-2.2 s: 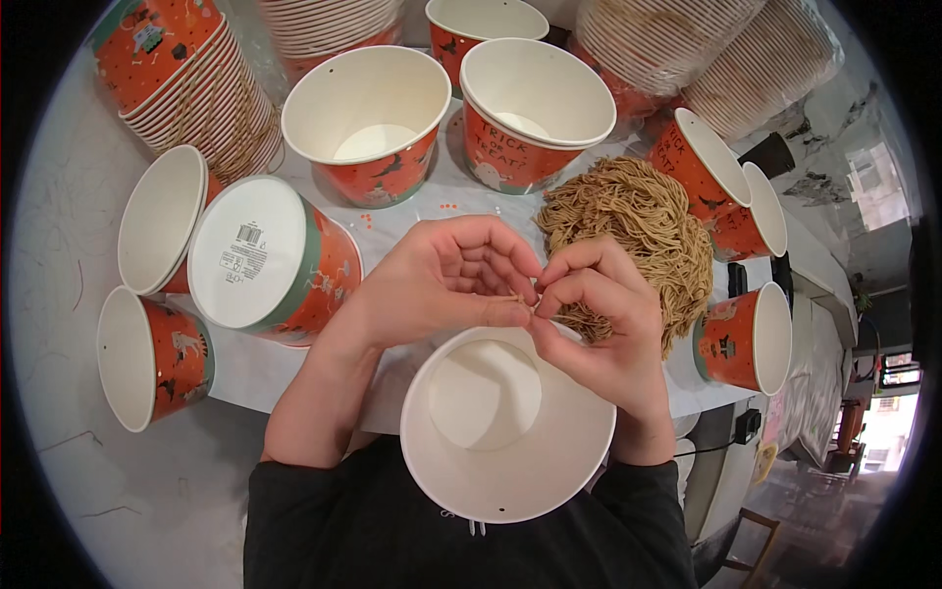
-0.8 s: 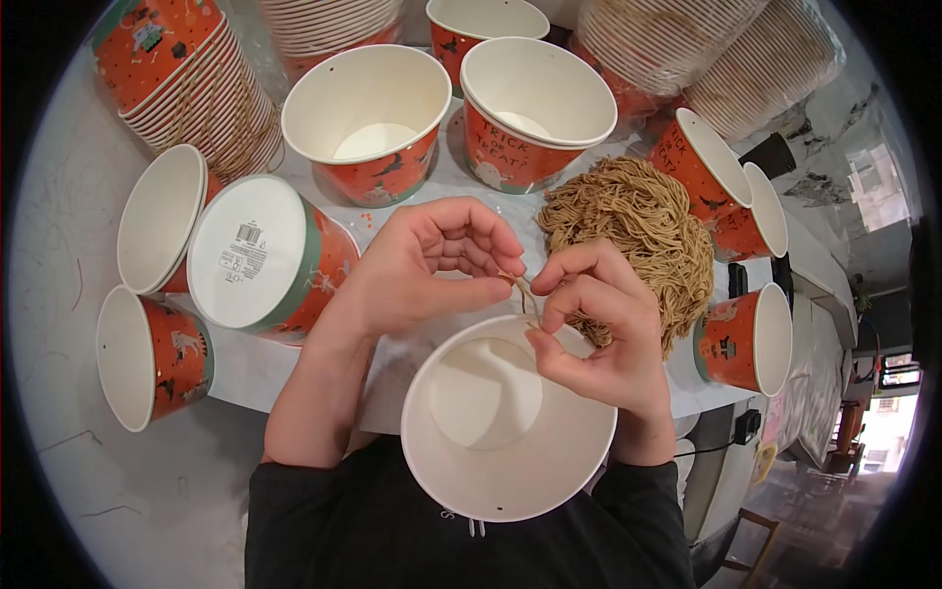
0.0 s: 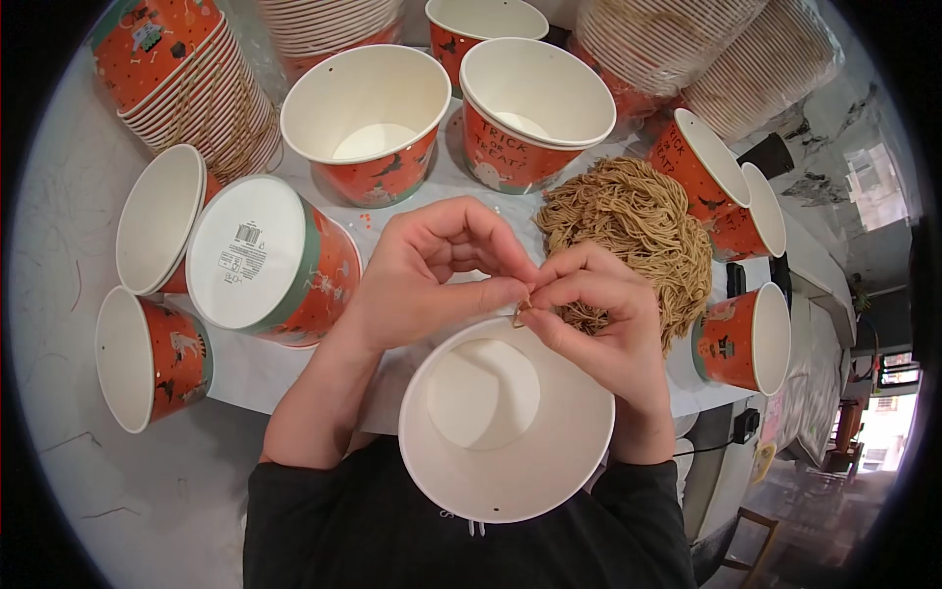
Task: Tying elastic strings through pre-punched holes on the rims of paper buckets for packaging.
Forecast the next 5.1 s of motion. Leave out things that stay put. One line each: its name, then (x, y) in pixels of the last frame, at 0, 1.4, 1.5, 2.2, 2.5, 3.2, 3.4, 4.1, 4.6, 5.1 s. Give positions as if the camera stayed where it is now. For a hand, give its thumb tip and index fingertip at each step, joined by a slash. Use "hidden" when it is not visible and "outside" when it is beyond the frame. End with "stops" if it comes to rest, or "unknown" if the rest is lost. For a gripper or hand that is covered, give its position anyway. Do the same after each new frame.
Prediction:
orange Halloween paper bucket: (505, 420) (505, 422) (509, 425) (519, 413) (519, 413) (515, 355) (500, 348) (524, 275) (520, 271) (489, 283)
tan elastic string: (524, 302) (530, 282) (546, 273) (562, 212) (554, 203) (631, 221) (354, 367) (436, 208) (435, 221) (368, 279)
left hand: (514, 293)/(509, 256) (532, 269)/(507, 200) (555, 241)/(518, 176) (532, 229)/(521, 201) (470, 209)/(486, 200) (497, 467)/(543, 409) (486, 479)/(538, 435) (546, 314)/(566, 264) (566, 337)/(587, 282) (561, 303)/(565, 293)
right hand: (529, 321)/(533, 307) (529, 314)/(531, 298) (537, 309)/(541, 298) (718, 202)/(659, 162) (736, 216)/(714, 187) (637, 229)/(631, 202) (655, 219)/(660, 187) (595, 310)/(603, 282) (602, 318)/(613, 293) (594, 309)/(608, 278)

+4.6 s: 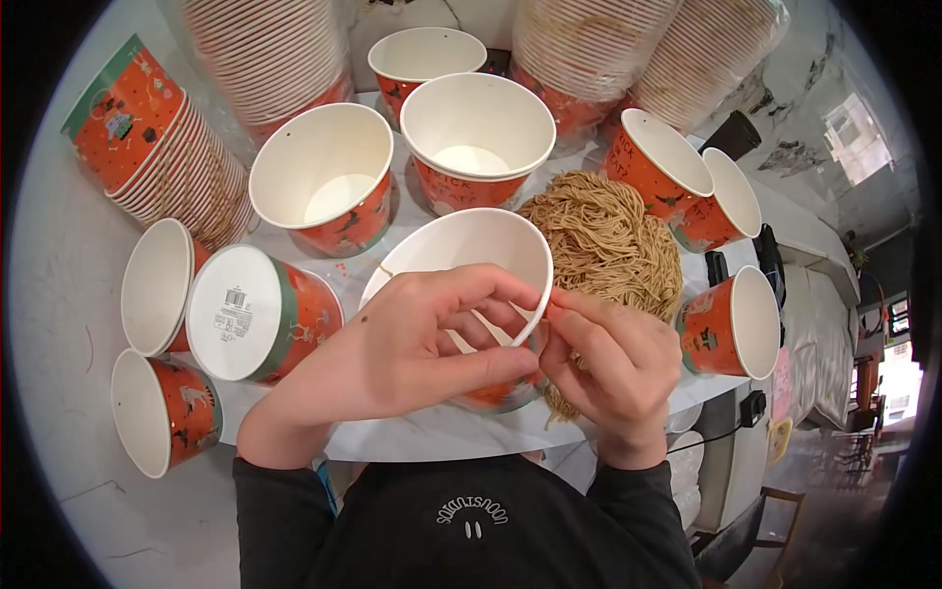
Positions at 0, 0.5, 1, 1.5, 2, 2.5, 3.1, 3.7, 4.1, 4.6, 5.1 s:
orange Halloween paper bucket: (464, 306) (442, 319) (455, 322) (482, 382) (463, 396) (460, 397) (456, 397) (475, 405) (481, 385) (476, 392) (473, 389)
tan elastic string: (386, 271) (337, 329) (538, 302) (522, 303) (475, 300) (395, 419) (392, 426) (459, 405) (420, 422) (425, 403) (416, 402)
left hand: (514, 360)/(531, 306) (511, 328)/(515, 318) (509, 311)/(508, 300) (467, 304)/(490, 234) (464, 306)/(461, 287) (477, 338)/(476, 260) (461, 287)/(474, 266) (501, 284)/(516, 259) (462, 301)/(467, 279) (482, 293)/(483, 277) (468, 295)/(464, 277)
right hand: (555, 336)/(558, 313) (549, 328)/(554, 298) (536, 324)/(540, 269) (547, 312)/(527, 299) unknown

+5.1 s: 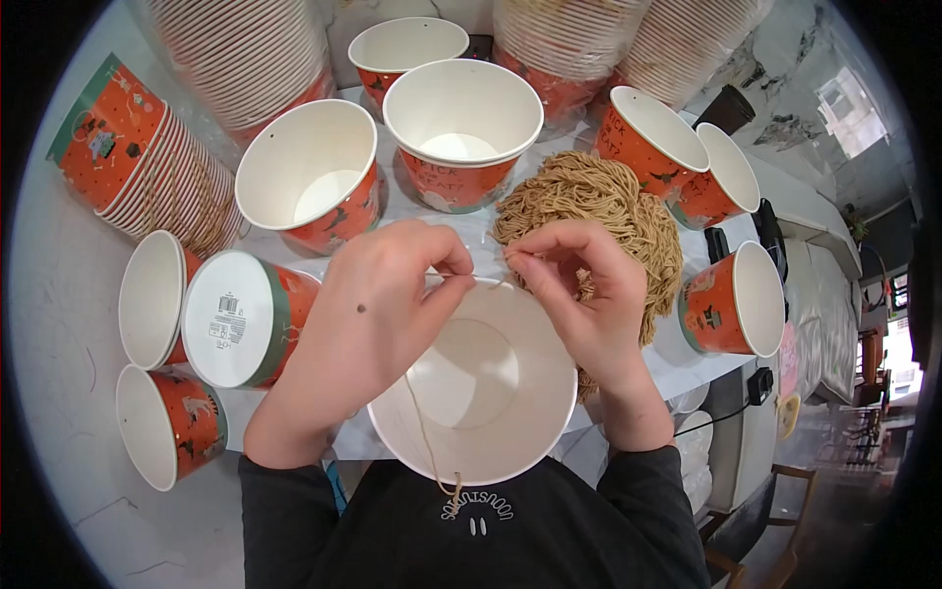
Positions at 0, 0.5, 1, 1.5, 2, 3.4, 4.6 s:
tan elastic string: (415, 398) (408, 402) (420, 386) (417, 387) (417, 382) (425, 390) (438, 393)
left hand: (463, 285)/(457, 266) (423, 290)/(431, 268) (464, 290)/(457, 276) (471, 282)/(475, 270) (486, 268)/(485, 268) (490, 286)/(496, 278) (487, 275)/(484, 261)
right hand: (518, 263)/(526, 248) (512, 264)/(515, 253) (503, 280)/(507, 268) (503, 305)/(499, 293) (494, 298)/(502, 276) (516, 293)/(516, 283) (514, 278)/(518, 267)

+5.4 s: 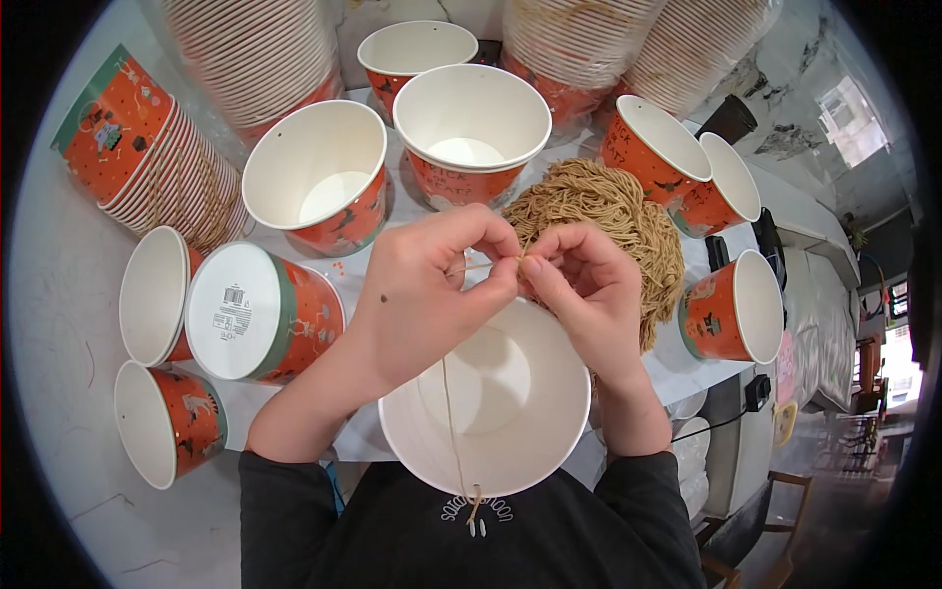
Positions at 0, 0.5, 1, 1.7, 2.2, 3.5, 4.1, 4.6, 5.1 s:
orange Halloween paper bucket: (484, 396) (485, 393) (483, 394) (480, 397) (474, 396) (243, 198) (245, 290) (232, 275) (234, 302)
orange Halloween paper bucket: (169, 423) (169, 423) (169, 423) (169, 423) (169, 423) (169, 423) (169, 423) (169, 423) (166, 491)
orange paper bucket with string handle: (261, 314) (261, 314) (261, 314) (261, 314) (261, 314) (261, 314) (261, 314) (261, 314) (269, 371)
tan elastic string: (449, 395) (452, 391) (456, 388) (455, 386) (452, 381) (232, 456) (234, 397) (289, 354) hidden
left hand: (506, 269)/(501, 259) (496, 267)/(500, 252) (494, 282)/(495, 272) (488, 280)/(483, 277) (479, 279)/(470, 260) (221, 470)/(174, 455) (296, 431)/(259, 431) (210, 479)/(178, 491) (190, 547)/(170, 542)
right hand: (526, 266)/(527, 252) (523, 271)/(522, 265) (518, 279)/(523, 269) (509, 297)/(519, 287) (513, 306)/(521, 295) (338, 249)/(398, 79) (314, 313)/(289, 238) (348, 310)/(324, 248) (303, 359)/(292, 277)

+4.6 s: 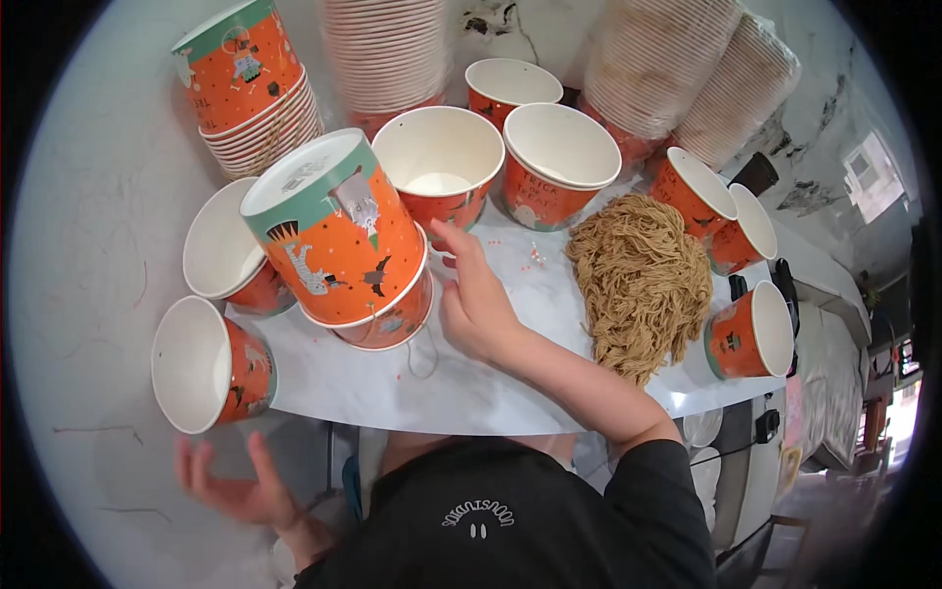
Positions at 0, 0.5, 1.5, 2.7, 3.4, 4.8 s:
orange Halloween paper bucket: (336, 231) (332, 254) stops
orange Halloween paper bucket: (210, 365) (199, 418) (516, 284) (513, 251) (500, 274) (495, 300)
orange paper bucket with string handle: (383, 321) (366, 319) (364, 308) (364, 308) (364, 308) hidden
tan elastic string: hidden hidden (631, 263) (486, 287) (628, 323) (573, 297)
left hand: (250, 427)/(211, 431) (196, 499)/(173, 490) (537, 366)/(550, 313) (467, 288)/(477, 271) (529, 360)/(568, 315) (558, 306)/(562, 296)
right hand: (437, 286)/(432, 225) (376, 328)/(389, 248) (637, 267)/(641, 257) (514, 308)/(512, 264) (638, 320)/(641, 308) (573, 312)/(580, 295)

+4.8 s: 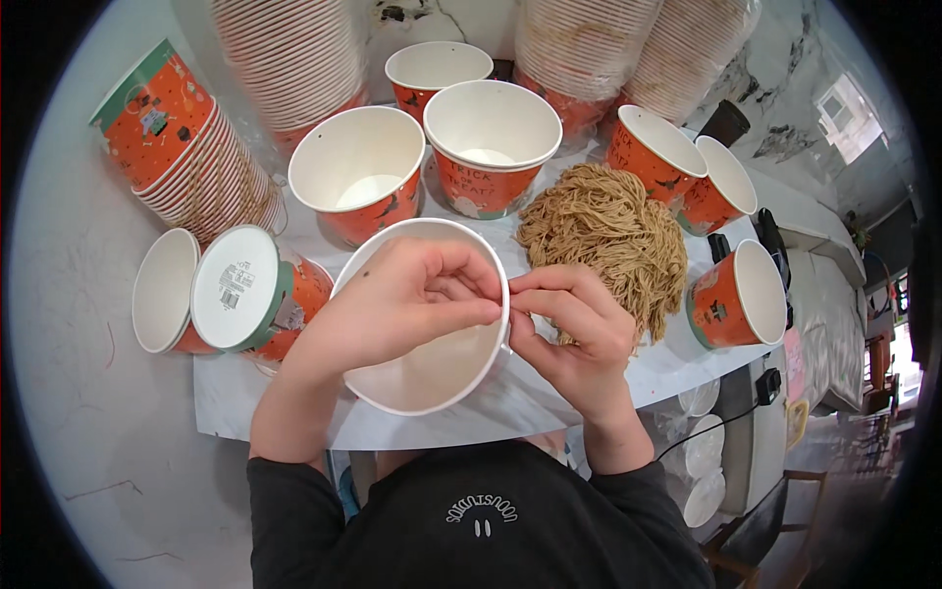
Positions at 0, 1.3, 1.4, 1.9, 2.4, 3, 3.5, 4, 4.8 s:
orange Halloween paper bucket: (424, 317) (457, 325) (454, 321) (453, 325) (469, 308) (499, 314) (493, 316) (460, 369) (448, 369)
tan elastic string: (512, 300) (485, 308) (483, 308) (482, 299) (488, 294) (481, 310) (506, 257) (467, 267) (455, 272)
left hand: (493, 314)/(500, 300) (451, 318)/(458, 296) (447, 319)/(455, 295) (455, 301)/(463, 291) (451, 282)/(459, 279) (458, 287)/(458, 285) (492, 277)/(493, 220) (467, 266)/(474, 267) (464, 233)/(475, 246)
right hand: (517, 315)/(518, 298) (500, 330)/(500, 313) (499, 328)/(499, 310) (499, 325)/(495, 303) (511, 307)/(522, 285) (501, 315)/(502, 281) (520, 252)/(514, 243) (470, 226)/(467, 220) (472, 260)/(470, 238)

